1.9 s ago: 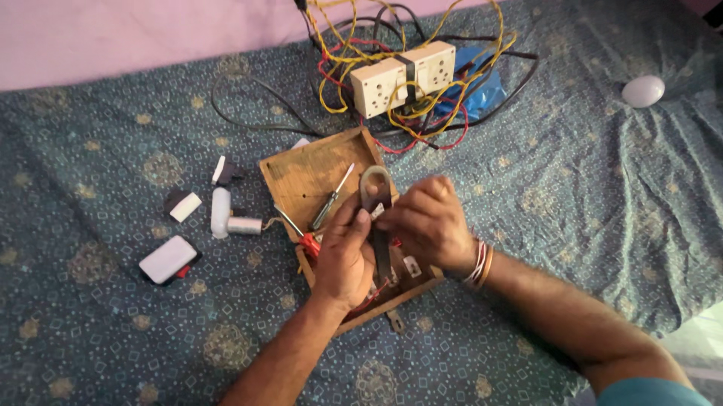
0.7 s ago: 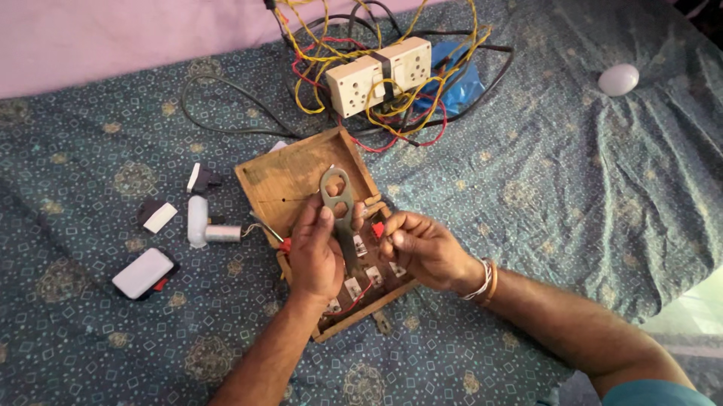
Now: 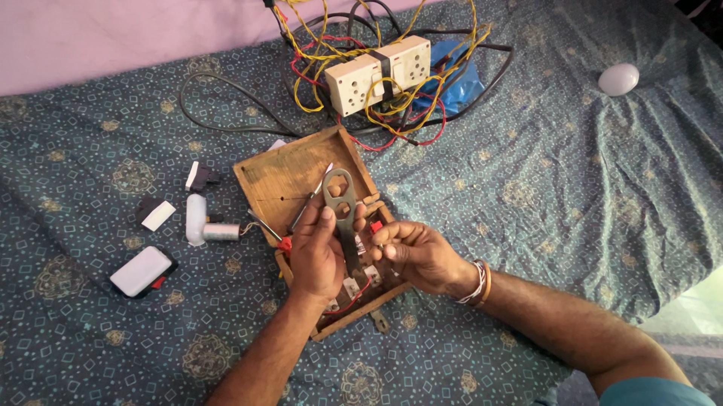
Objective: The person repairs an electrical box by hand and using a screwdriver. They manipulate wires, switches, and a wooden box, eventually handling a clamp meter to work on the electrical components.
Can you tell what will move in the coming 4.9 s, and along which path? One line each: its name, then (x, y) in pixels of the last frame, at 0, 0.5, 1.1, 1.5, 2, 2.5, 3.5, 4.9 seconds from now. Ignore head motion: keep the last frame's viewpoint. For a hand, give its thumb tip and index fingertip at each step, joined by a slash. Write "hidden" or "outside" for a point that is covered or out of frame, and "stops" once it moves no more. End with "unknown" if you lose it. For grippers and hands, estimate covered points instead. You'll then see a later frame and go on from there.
grey metal blade tool with holed handle: (346, 223) (347, 224) (354, 226) (364, 220) (341, 220) (341, 223) (331, 225) (308, 213)
left hand: (328, 212)/(335, 185) (329, 211)/(339, 188) (338, 214)/(349, 191) (354, 222)/(363, 196) (330, 211)/(336, 183) (328, 210)/(334, 189) (317, 209)/(325, 192) (305, 215)/(301, 178)
right hand: (389, 247)/(378, 243) (389, 253)/(380, 246) (383, 258)/(375, 246) (387, 251)/(376, 237) (373, 282)/(370, 276) (397, 239)/(388, 242) (383, 235)/(375, 226) (386, 239)/(376, 233)

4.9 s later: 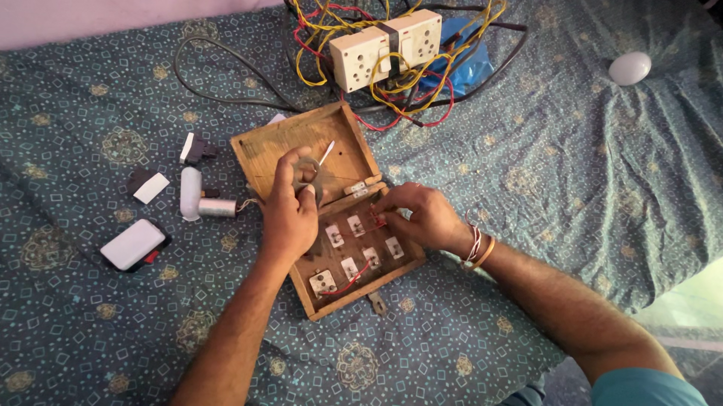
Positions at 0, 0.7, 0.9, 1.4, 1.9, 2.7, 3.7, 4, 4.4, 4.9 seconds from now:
grey metal blade tool with holed handle: (310, 186) (323, 234) (322, 233) (331, 252) (310, 227) stops
short thin wire piece: (374, 220) (374, 225) (373, 224) (372, 205) (373, 207) hidden hidden hidden hidden hidden
left hand: (306, 188)/(304, 150) (308, 199)/(295, 167) (297, 197)/(291, 171) (317, 197)/(316, 172) (362, 214)/(366, 194) (371, 298)/(362, 272) stops
right hand: (388, 217)/(378, 210) (385, 223)/(377, 214) (385, 223)/(377, 214) (390, 209)/(385, 199) (390, 213)/(382, 205) (381, 262)/(377, 251) (383, 265)/(370, 258) (379, 264)/(363, 255) (381, 267)/(368, 261) (379, 269)/(364, 255)

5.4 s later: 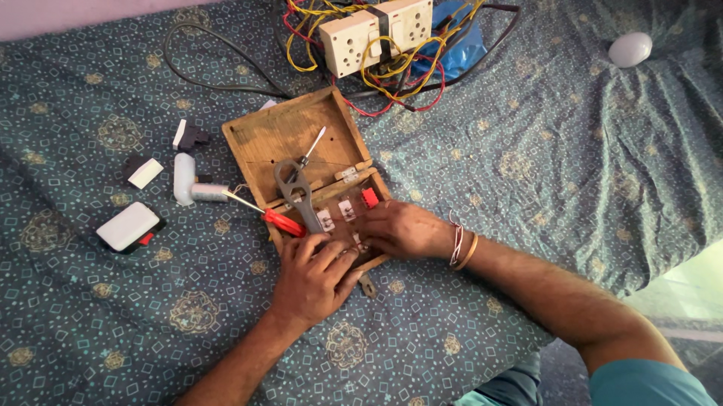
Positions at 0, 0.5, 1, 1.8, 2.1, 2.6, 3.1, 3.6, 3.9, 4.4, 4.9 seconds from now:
left hand: (360, 275)/(351, 253) (360, 274)/(353, 253) (360, 274)/(351, 253) (360, 273)/(352, 254) (361, 274)/(352, 253) (361, 273)/(351, 253) (361, 273)/(350, 253) (359, 272)/(350, 254) (360, 272)/(351, 253) (329, 243)/(319, 227) (248, 195)/(232, 184)
right hand: (372, 248)/(359, 235) (372, 247)/(360, 235) (365, 245)/(358, 231) (362, 244)/(360, 229) (359, 238)/(356, 225) (360, 243)/(363, 229) (360, 241)/(363, 230) (361, 238)/(358, 225) (370, 243)/(355, 224) (379, 228)/(374, 217) (382, 220)/(375, 208)

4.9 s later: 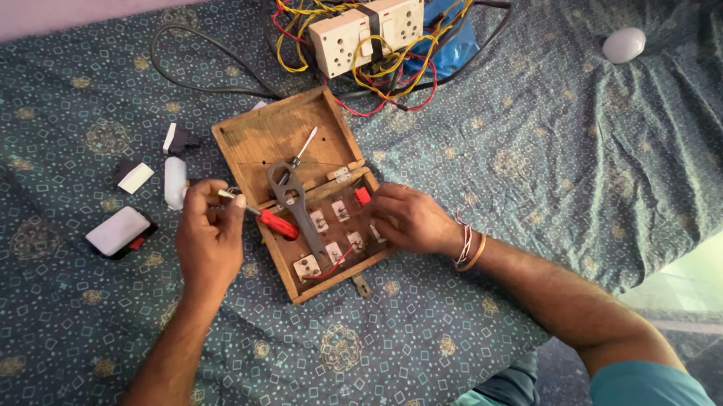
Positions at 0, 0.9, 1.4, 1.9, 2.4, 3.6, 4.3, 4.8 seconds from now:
red-handled screwdriver: (261, 214) (395, 191) (378, 204) (371, 209) (366, 215) (365, 224) (361, 233) (362, 227)
left hand: (241, 200)/(226, 189) (340, 228)/(339, 220) (345, 264)/(357, 214) (342, 262)/(352, 217) (341, 263)/(349, 228) (342, 263)/(347, 234) stops
right hand: (376, 222)/(368, 210) (399, 196)/(391, 180) (372, 222)/(398, 158) (366, 226)/(383, 168) (369, 228)/(372, 182) (369, 235)/(366, 204) (355, 250)/(354, 218) (365, 239)/(361, 216)

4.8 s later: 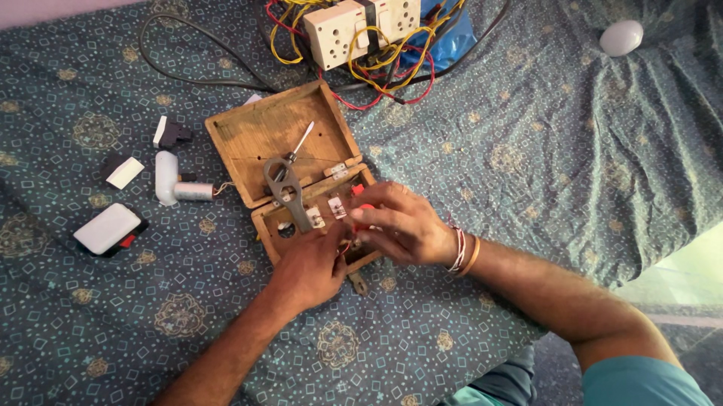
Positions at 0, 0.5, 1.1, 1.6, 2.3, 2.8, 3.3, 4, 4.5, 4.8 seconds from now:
red-handled screwdriver: (361, 223) (361, 227) (355, 232) (357, 227) (358, 226) (372, 218) (383, 211) (377, 210) stops
right hand: (364, 235)/(360, 213) (356, 241)/(354, 209) (354, 245)/(345, 219) (353, 242)/(348, 211) (350, 245)/(353, 210) (366, 227)/(373, 196) (375, 224)/(386, 189) (375, 226)/(383, 187) (376, 223)/(385, 187) (374, 233)/(380, 192)

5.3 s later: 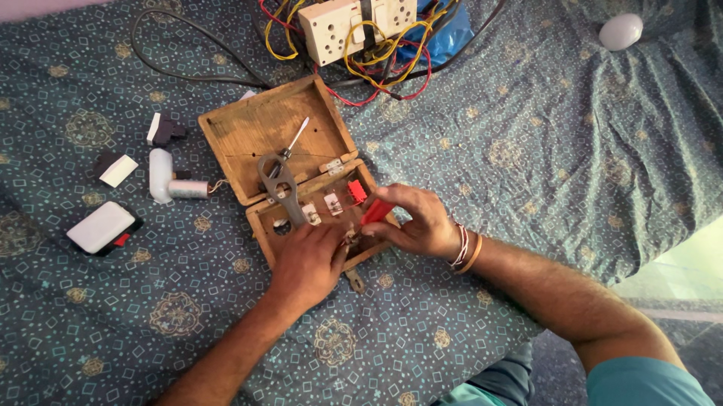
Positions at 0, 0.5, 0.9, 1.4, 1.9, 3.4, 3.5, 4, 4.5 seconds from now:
red-handled screwdriver: (372, 217) (371, 218) (361, 220) (358, 227) (380, 183) (387, 212) (387, 212) (387, 213) (393, 210)
left hand: (346, 250)/(346, 226) (344, 244)/(344, 218) (336, 244)/(340, 216) (335, 247)/(336, 229) (350, 256)/(354, 241) stops
right hand: (367, 237)/(376, 192) (362, 240)/(374, 191) (361, 235)/(357, 192) (366, 241)/(354, 218) (385, 195)/(368, 162) (366, 229)/(372, 218) (368, 227)/(373, 216) (374, 224)/(371, 218) (378, 221)/(376, 210)

